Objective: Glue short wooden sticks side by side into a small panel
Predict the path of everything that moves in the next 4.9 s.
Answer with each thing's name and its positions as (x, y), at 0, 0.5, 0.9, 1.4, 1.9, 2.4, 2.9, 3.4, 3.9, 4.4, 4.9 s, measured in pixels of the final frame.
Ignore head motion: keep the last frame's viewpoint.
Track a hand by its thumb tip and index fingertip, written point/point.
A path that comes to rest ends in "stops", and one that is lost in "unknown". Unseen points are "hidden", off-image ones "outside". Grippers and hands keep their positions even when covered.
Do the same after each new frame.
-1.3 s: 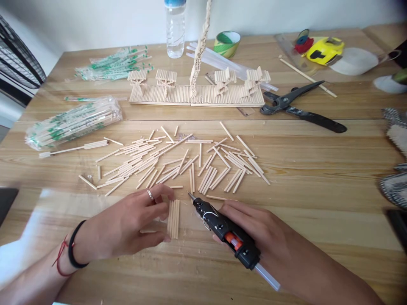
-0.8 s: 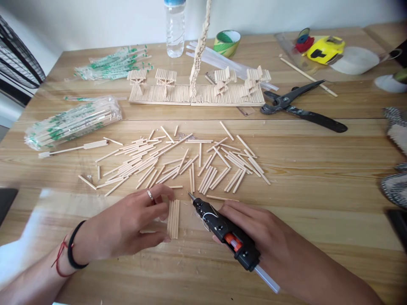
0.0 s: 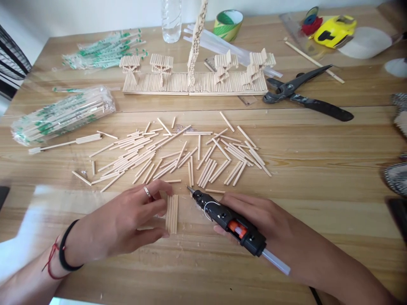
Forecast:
left hand: (166, 222)/(167, 222) (165, 223)/(171, 221) (166, 224)/(171, 222) (163, 224)/(174, 217) (165, 227)/(170, 220) (163, 225)/(168, 220) (165, 226)/(172, 219) (164, 225)/(175, 217) (162, 223)/(166, 219) (163, 223)/(170, 219) (164, 223)/(170, 220)
right hand: (230, 220)/(213, 226) (232, 220)/(207, 218) (230, 219)/(203, 216) (231, 220)/(210, 223) (229, 223)/(210, 223) (230, 223)/(201, 212) (220, 224)/(199, 212) (227, 221)/(206, 215) (233, 224)/(218, 229) (236, 226)/(211, 226) (235, 225)/(209, 225)

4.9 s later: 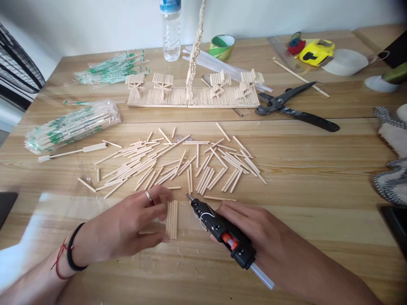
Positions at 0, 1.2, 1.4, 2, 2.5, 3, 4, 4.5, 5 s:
black hot glue gun: (225, 233) (225, 233) (225, 234) (225, 234) (226, 235) (226, 236) (222, 230) (219, 221) (218, 211)
small panel of wooden sticks: (172, 219) (172, 220) (172, 220) (172, 219) (172, 220) (172, 220) (171, 220) (171, 219) (176, 212)
left hand: (164, 229)/(170, 226) (164, 230)/(166, 229) (163, 229)/(167, 228) (163, 228)/(170, 225) (164, 229)/(167, 226) (164, 229)/(168, 226) (161, 231)/(166, 221) (160, 230)/(153, 221) (167, 222)/(162, 216)
right hand: (232, 231)/(208, 231) (230, 229)/(211, 232) (233, 230)/(210, 231) (231, 228)/(211, 234) (229, 228)/(212, 233) (239, 234)/(216, 236) (225, 229)/(204, 224) (208, 231)/(209, 228) (208, 223)/(215, 219)

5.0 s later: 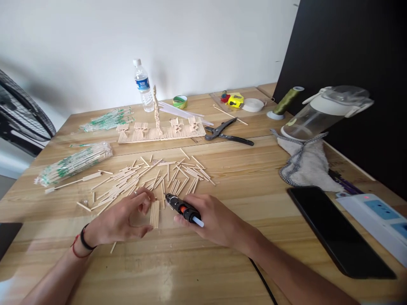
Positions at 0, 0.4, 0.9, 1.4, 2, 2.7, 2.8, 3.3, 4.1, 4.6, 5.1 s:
black hot glue gun: (182, 208) (186, 203) (188, 201) (196, 211) (190, 211) (187, 215) (188, 215) (187, 215) (188, 213) (189, 215) (188, 228)
small panel of wooden sticks: (155, 214) (156, 220) (156, 220) (153, 224) (157, 224) (157, 223) (157, 222) (157, 222) (158, 226) stops
left hand: (148, 224)/(143, 217) (150, 233)/(145, 219) (152, 232)/(145, 219) (149, 235)/(144, 220) (148, 234)/(147, 217) (150, 234)/(154, 213) (151, 234)/(156, 212) (150, 234)/(155, 212) (151, 236)/(158, 216) (150, 236)/(160, 216) (150, 238)/(162, 216)
right hand: (175, 218)/(181, 215) (175, 210)/(190, 216) (177, 205)/(187, 211) (183, 220)/(195, 224) (180, 218)/(197, 223) (176, 225)/(189, 227) (176, 226)/(190, 227) (177, 225)/(184, 227) (177, 222)/(194, 224) (177, 224)/(190, 228) (177, 245)/(194, 239)

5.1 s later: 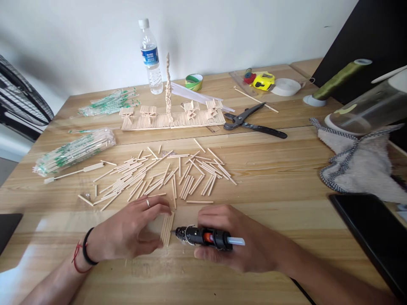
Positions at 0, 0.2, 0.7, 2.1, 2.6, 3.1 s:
right hand: (191, 257)/(211, 250) (191, 253)/(209, 248) (192, 248)/(209, 248) (194, 247)/(214, 245) (193, 247)/(205, 245) (194, 248)/(203, 245)

